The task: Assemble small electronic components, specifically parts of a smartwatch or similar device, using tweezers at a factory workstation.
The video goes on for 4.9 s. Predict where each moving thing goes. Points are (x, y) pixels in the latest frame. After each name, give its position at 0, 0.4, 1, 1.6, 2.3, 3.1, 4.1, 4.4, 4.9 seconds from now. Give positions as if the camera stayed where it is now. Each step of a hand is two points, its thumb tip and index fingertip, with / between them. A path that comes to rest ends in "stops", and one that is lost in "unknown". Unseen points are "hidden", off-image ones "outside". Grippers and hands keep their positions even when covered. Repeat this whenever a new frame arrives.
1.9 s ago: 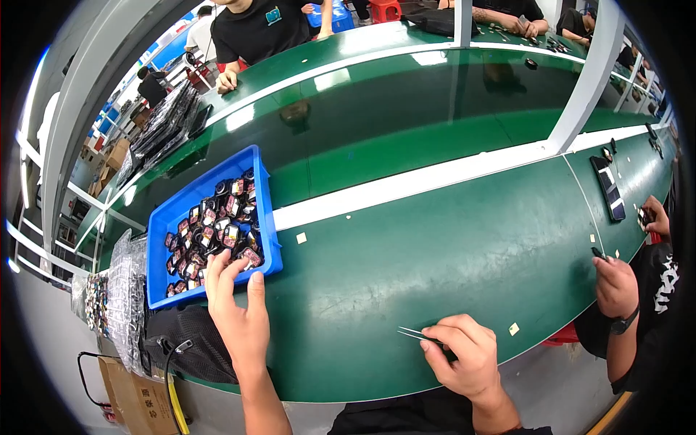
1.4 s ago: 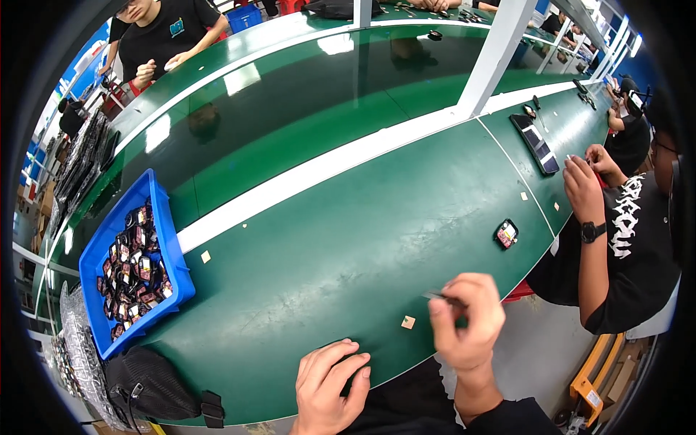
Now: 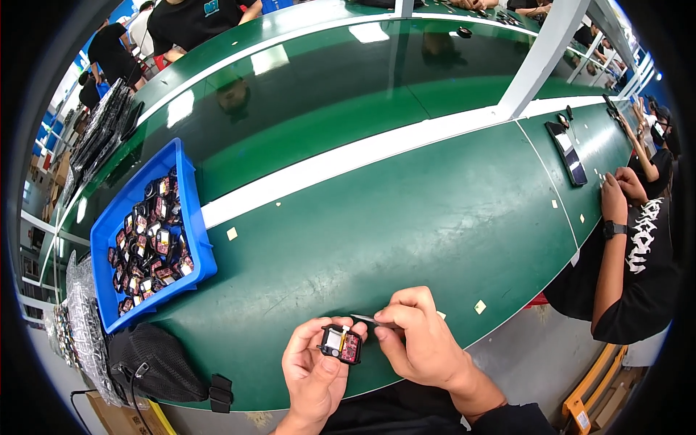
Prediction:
metal tweezers: (370, 321) (358, 328) (362, 330) (363, 330) (363, 329) (360, 330) (374, 329) (445, 296) (528, 260)
open black smartwatch body: (341, 344) (332, 340) (342, 342) (342, 343) (342, 343) (337, 344) (181, 267) stops
open black smartwatch body: hidden hidden hidden hidden hidden hidden (547, 244) (547, 244) (524, 249)
left hand: (331, 361)/(327, 319) (326, 359)/(312, 317) (339, 363)/(323, 318) (339, 362)/(322, 317) (341, 362)/(324, 318) (337, 364)/(314, 323) (193, 296)/(181, 279) (319, 358)/(309, 343) (364, 369)/(361, 355)
right hand: (367, 349)/(379, 317) (382, 335)/(368, 321) (387, 334)/(371, 322) (384, 336)/(372, 321) (385, 335)/(371, 321) (381, 338)/(368, 325) (386, 333)/(381, 323) (449, 304)/(453, 287) (521, 260)/(532, 244)

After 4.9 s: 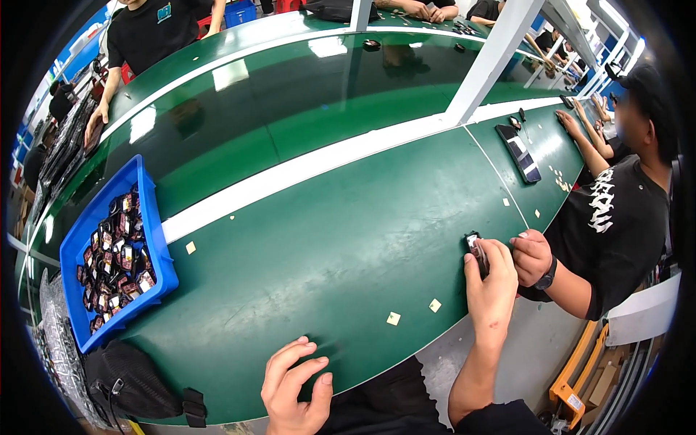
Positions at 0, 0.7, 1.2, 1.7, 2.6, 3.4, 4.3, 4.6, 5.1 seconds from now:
metal tweezers: (481, 257) (329, 358) (303, 349) (307, 351) (305, 352) (301, 353) (302, 355) stops
open black smartwatch body: (474, 246) (277, 363) (264, 351) (273, 355) (272, 356) (270, 357) (279, 365) (245, 364) hidden
left hand: (326, 372)/(320, 358) (309, 387)/(280, 338) (296, 377)/(265, 332) (309, 381)/(276, 335) (309, 380)/(275, 334) (305, 379)/(264, 336) (310, 388)/(275, 345) (282, 385)/(237, 344) (149, 302)/(133, 291)
right hand: (473, 257)/(483, 241) (314, 383)/(329, 358) (316, 359)/(303, 338) (321, 358)/(307, 338) (319, 357)/(306, 341) (315, 359)/(302, 337) (316, 363)/(303, 342) stops

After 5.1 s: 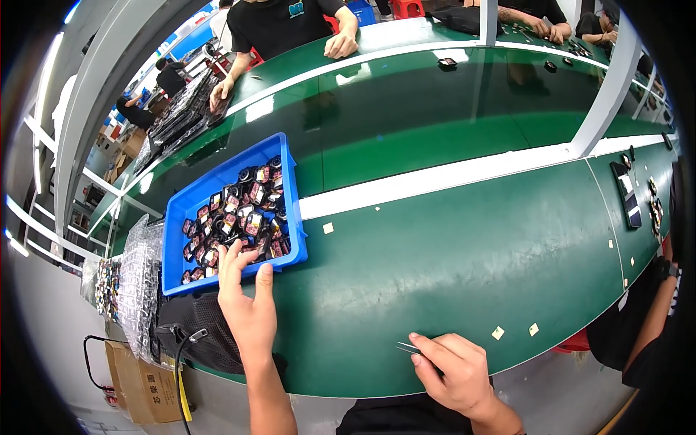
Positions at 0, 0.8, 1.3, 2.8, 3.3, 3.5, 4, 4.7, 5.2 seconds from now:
metal tweezers: (412, 348) (428, 336) (426, 333) (398, 336) stops
left hand: (267, 268)/(253, 255) (307, 281)/(278, 252) (309, 281)/(279, 251) (292, 285)/(263, 251) stops
right hand: (417, 356)/(413, 338) (434, 347)/(430, 326) (435, 343)/(429, 322) (452, 320)/(459, 297) (448, 323)/(455, 302) (444, 324)/(450, 303) (438, 329)/(443, 309) (427, 336)/(431, 317) (418, 347)/(420, 330)

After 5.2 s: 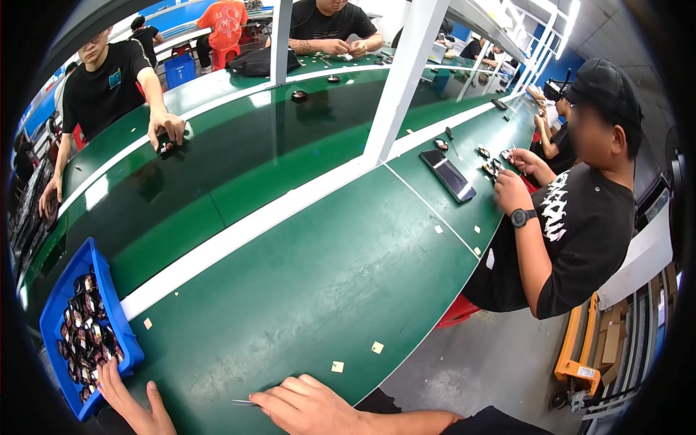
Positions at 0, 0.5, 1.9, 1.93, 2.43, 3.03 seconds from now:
metal tweezers: (246, 402) (249, 402) (265, 398) (265, 398) (261, 401) (251, 402)
left hand: (149, 382)/(111, 358) (152, 382)/(114, 357) (164, 382)/(124, 360) (164, 382)/(124, 360) (164, 385)/(123, 362) (150, 389)/(112, 362)

